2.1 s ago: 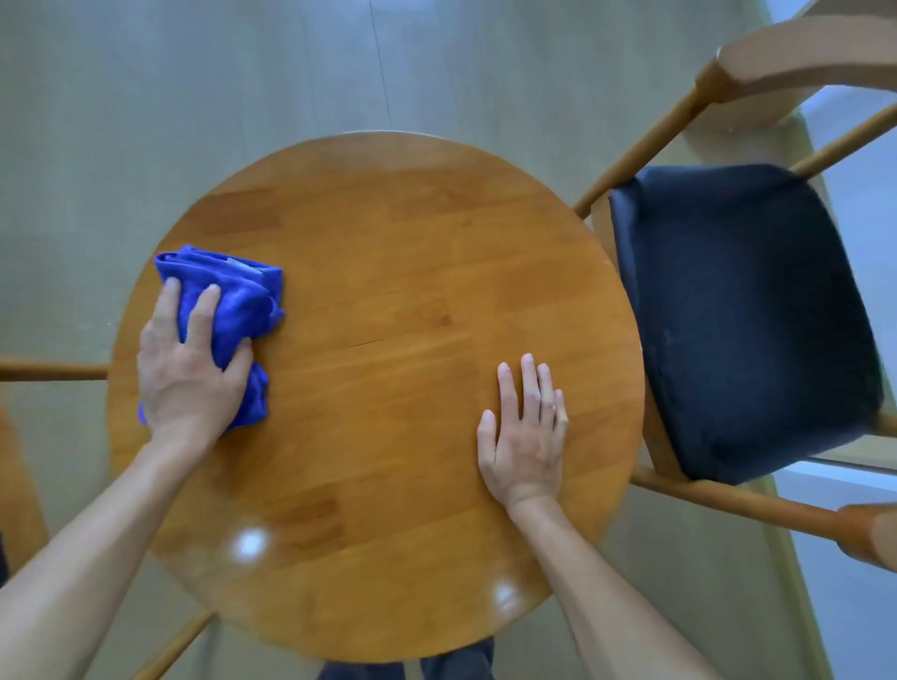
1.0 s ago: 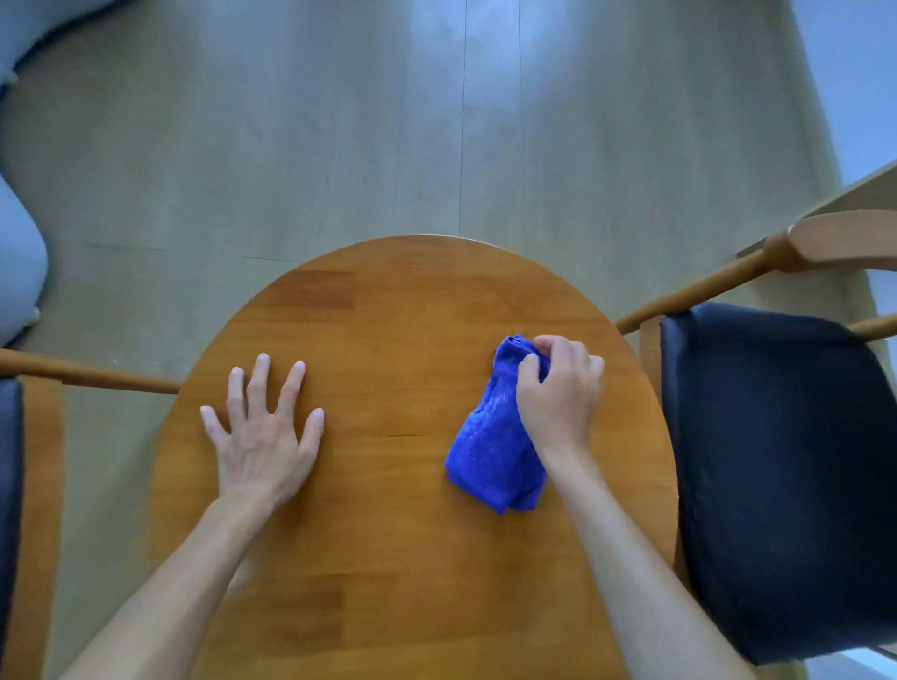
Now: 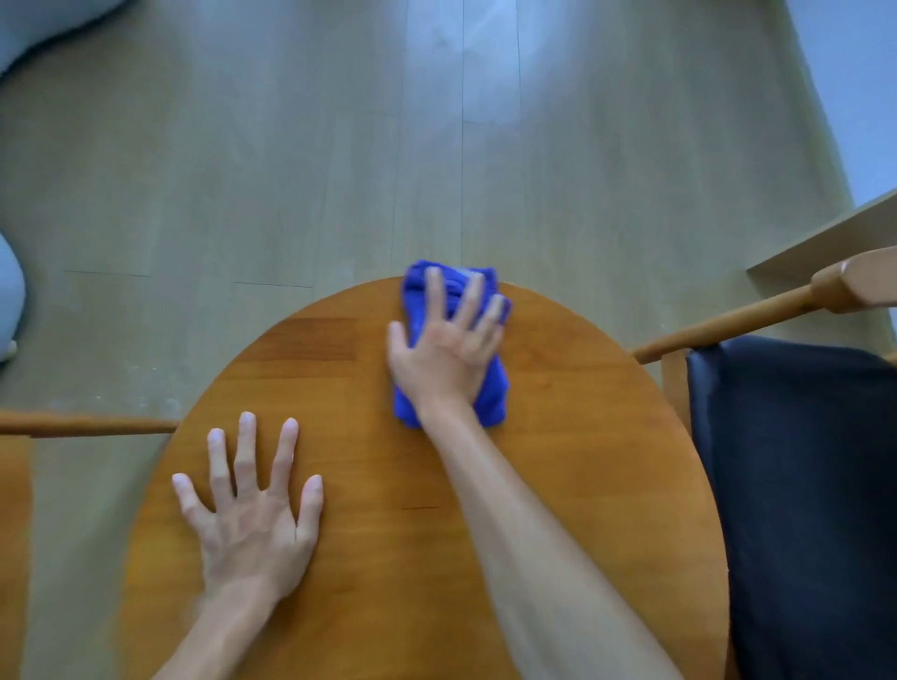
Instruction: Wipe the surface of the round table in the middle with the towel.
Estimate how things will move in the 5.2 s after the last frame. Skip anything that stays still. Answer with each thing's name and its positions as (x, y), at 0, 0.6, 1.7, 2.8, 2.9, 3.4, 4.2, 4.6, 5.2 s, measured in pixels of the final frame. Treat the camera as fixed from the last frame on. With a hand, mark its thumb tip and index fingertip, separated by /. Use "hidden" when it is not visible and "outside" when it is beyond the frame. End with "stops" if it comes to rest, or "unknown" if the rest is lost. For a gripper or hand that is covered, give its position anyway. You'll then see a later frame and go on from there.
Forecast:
blue towel: (453, 339) (644, 540) outside outside outside outside (306, 653) outside outside
left hand: (310, 480)/(285, 425) (312, 478)/(285, 424) (239, 571)/(244, 506) outside outside outside (349, 673)/(349, 636) outside outside
right hand: (400, 328)/(440, 280) (614, 509)/(657, 479) outside (559, 675)/(560, 610) (558, 675)/(562, 612) (557, 674)/(564, 611) (556, 675)/(560, 610) outside/(519, 661) outside

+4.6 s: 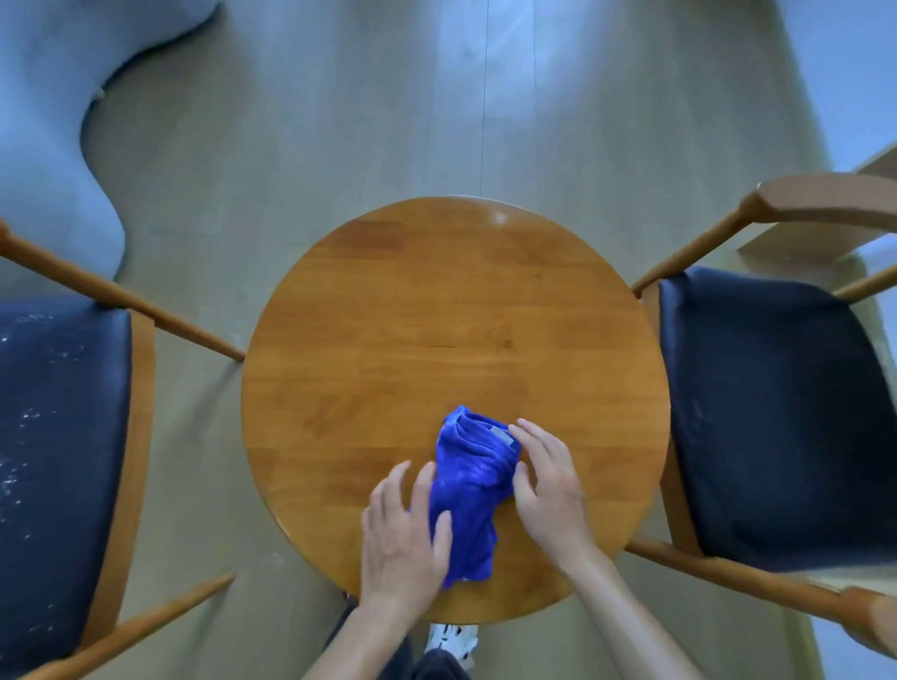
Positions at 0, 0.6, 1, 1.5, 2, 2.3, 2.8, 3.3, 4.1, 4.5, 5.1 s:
blue towel: (469, 491) (449, 496) (534, 453) hidden hidden hidden hidden hidden hidden hidden hidden
left hand: (444, 518)/(430, 474) (433, 461)/(421, 467) (655, 487)/(556, 259) unknown
right hand: (524, 466)/(509, 427) (426, 574)/(430, 450) (572, 338)/(517, 301) unknown

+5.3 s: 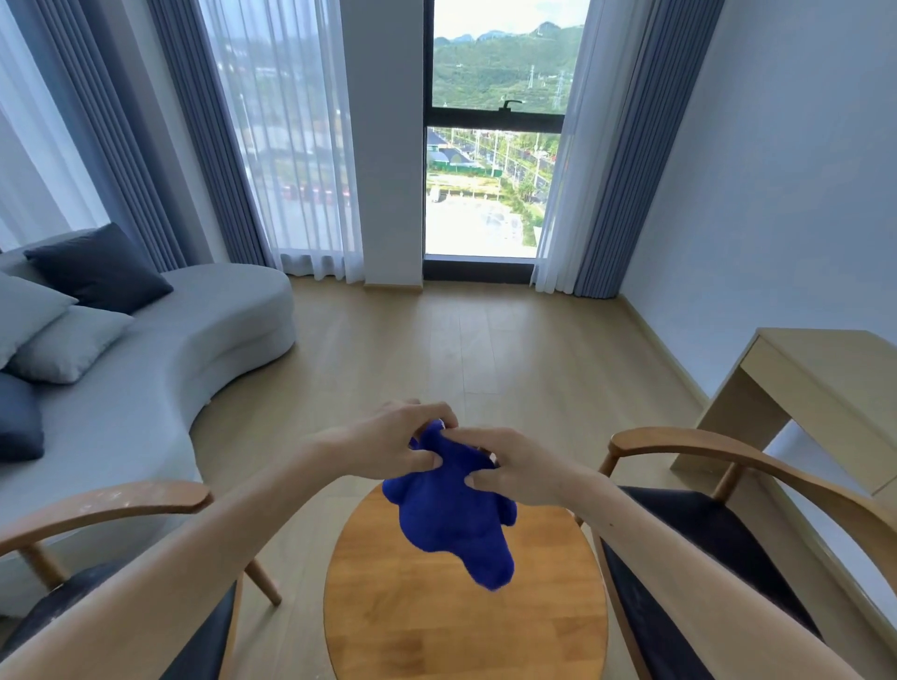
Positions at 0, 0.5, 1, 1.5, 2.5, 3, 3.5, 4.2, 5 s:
blue towel: (448, 505) (443, 499) (431, 510) (437, 477) (438, 465) (432, 465) (446, 460) (448, 447) (309, 633)
left hand: (439, 455)/(453, 441) (414, 443)/(422, 442) (405, 454)/(415, 455) (368, 438)/(368, 442) (385, 418)/(378, 423) (409, 409)/(398, 430) (424, 438)/(433, 444) (450, 402)/(441, 376) (253, 599)/(242, 579)
right hand: (470, 468)/(434, 434) (474, 506)/(471, 493) (482, 496)/(472, 497) (499, 457)/(500, 460) (502, 426)/(478, 412) (467, 434)/(455, 423) (457, 439)/(455, 414) (445, 485)/(444, 431) (296, 630)/(277, 577)

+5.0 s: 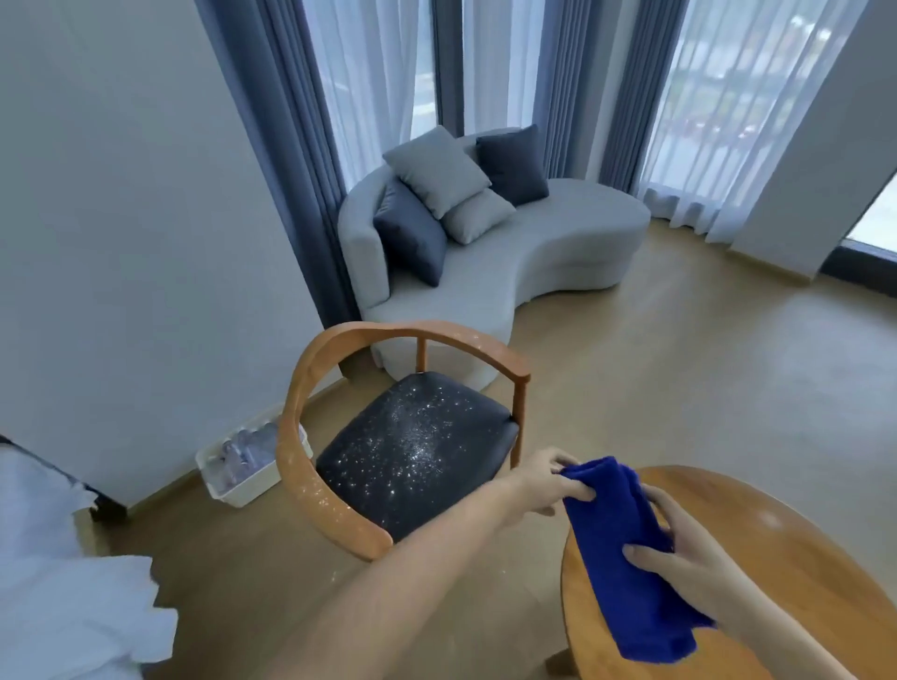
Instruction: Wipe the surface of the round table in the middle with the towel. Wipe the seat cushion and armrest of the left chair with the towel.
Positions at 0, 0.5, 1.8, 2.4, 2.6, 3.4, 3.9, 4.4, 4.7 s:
blue towel: (628, 557) (394, 462) (382, 409) (424, 379) (427, 384) (431, 393) (436, 396) (491, 436) (416, 385)
left hand: (595, 491)/(582, 466) (290, 418)/(295, 411) (386, 336)/(404, 320) (399, 337)/(412, 316) (400, 338)/(412, 316) (398, 339)/(415, 324) (397, 342)/(411, 337) (395, 342)/(414, 323) (395, 341)/(414, 321)
right hand: (621, 545)/(618, 490) (390, 452)/(398, 424) (387, 404)/(397, 402) (418, 384)/(433, 379) (414, 387)/(432, 375) (420, 384)/(429, 375) (439, 390)/(437, 381) (493, 430)/(502, 421) (416, 378)/(416, 371)

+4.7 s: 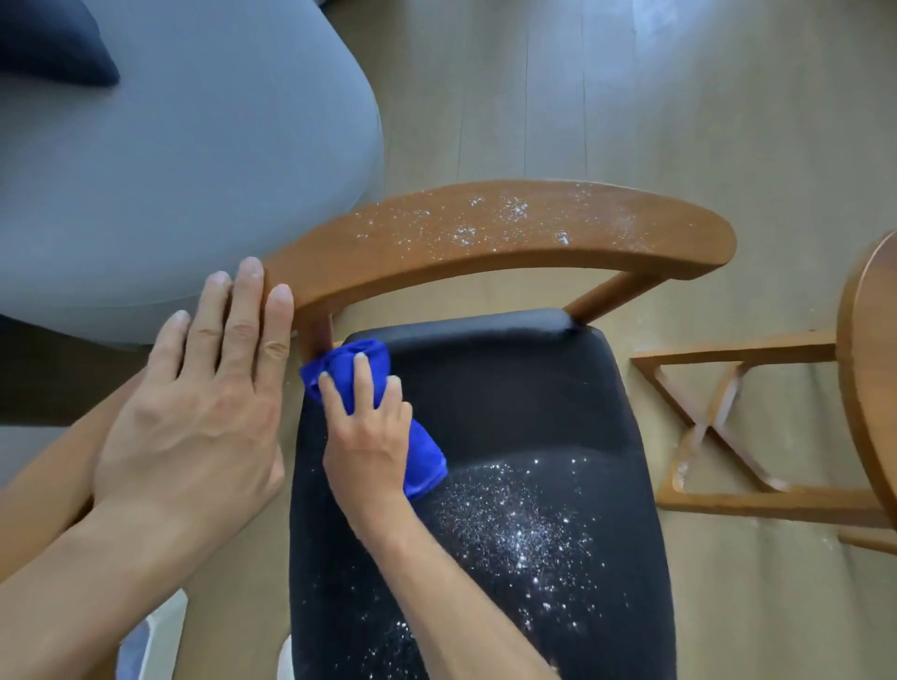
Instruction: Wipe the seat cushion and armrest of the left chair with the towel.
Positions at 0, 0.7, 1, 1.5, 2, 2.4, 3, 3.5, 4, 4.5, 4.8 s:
blue towel: (374, 418) (603, 412) (551, 425) (365, 514) (602, 497) (379, 490) (383, 404) (434, 382) (418, 360) (585, 386) (483, 439)
left hand: (258, 400)/(265, 282) (266, 414)/(268, 279) (268, 400)/(260, 285) (265, 393)/(265, 280) (279, 395)/(260, 279) (276, 395)/(260, 274) (270, 400)/(262, 275) (261, 402)/(266, 282) (268, 398)/(268, 282) (271, 397)/(267, 279) (277, 396)/(266, 277)
right hand: (363, 404)/(335, 379) (598, 405)/(585, 371) (536, 410)/(532, 377) (370, 522)/(331, 515) (590, 471)/(597, 447) (372, 498)/(331, 471) (363, 393)/(348, 393) (427, 375)/(403, 358) (405, 359)/(390, 341) (556, 374)/(570, 343) (457, 432)/(448, 401)

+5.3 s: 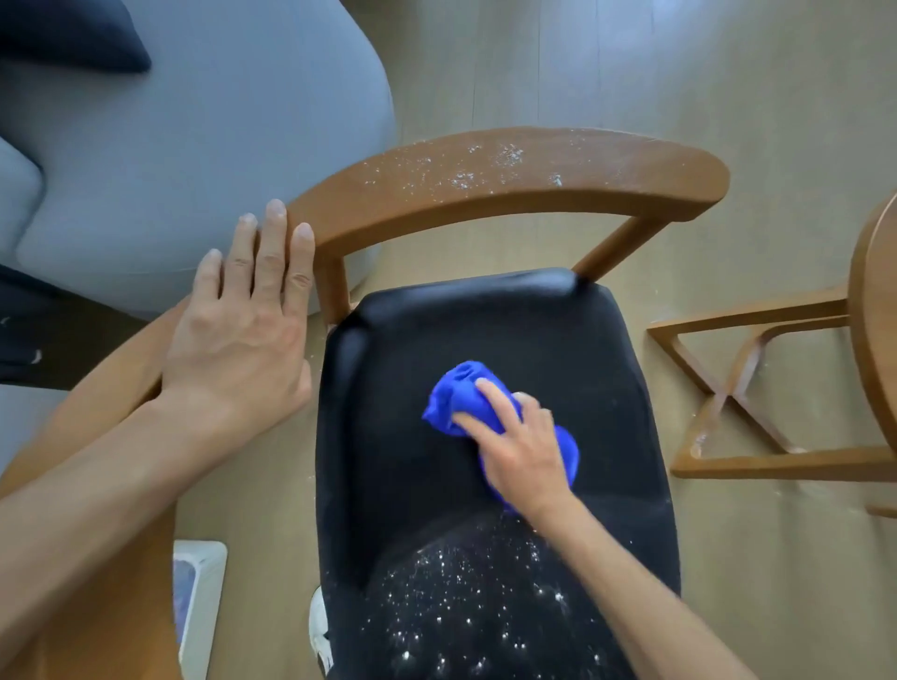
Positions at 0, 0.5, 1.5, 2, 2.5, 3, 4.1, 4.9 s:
blue towel: (499, 432) (409, 468) (377, 530) (632, 496) (368, 546) (371, 432) (478, 586) (388, 636)
left hand: (291, 334)/(289, 224) (298, 340)/(290, 230) (290, 339)/(290, 227) (290, 333)/(288, 226) (316, 337)/(292, 217) (312, 336)/(293, 216) (243, 375)/(235, 270) (197, 433)/(195, 327)
right hand: (496, 427)/(464, 413) (396, 451)/(372, 434) (366, 514)/(340, 503) (628, 487)/(619, 455) (368, 544)/(335, 530) (359, 440)/(322, 432) (487, 605)/(447, 607) (387, 675)/(343, 651)

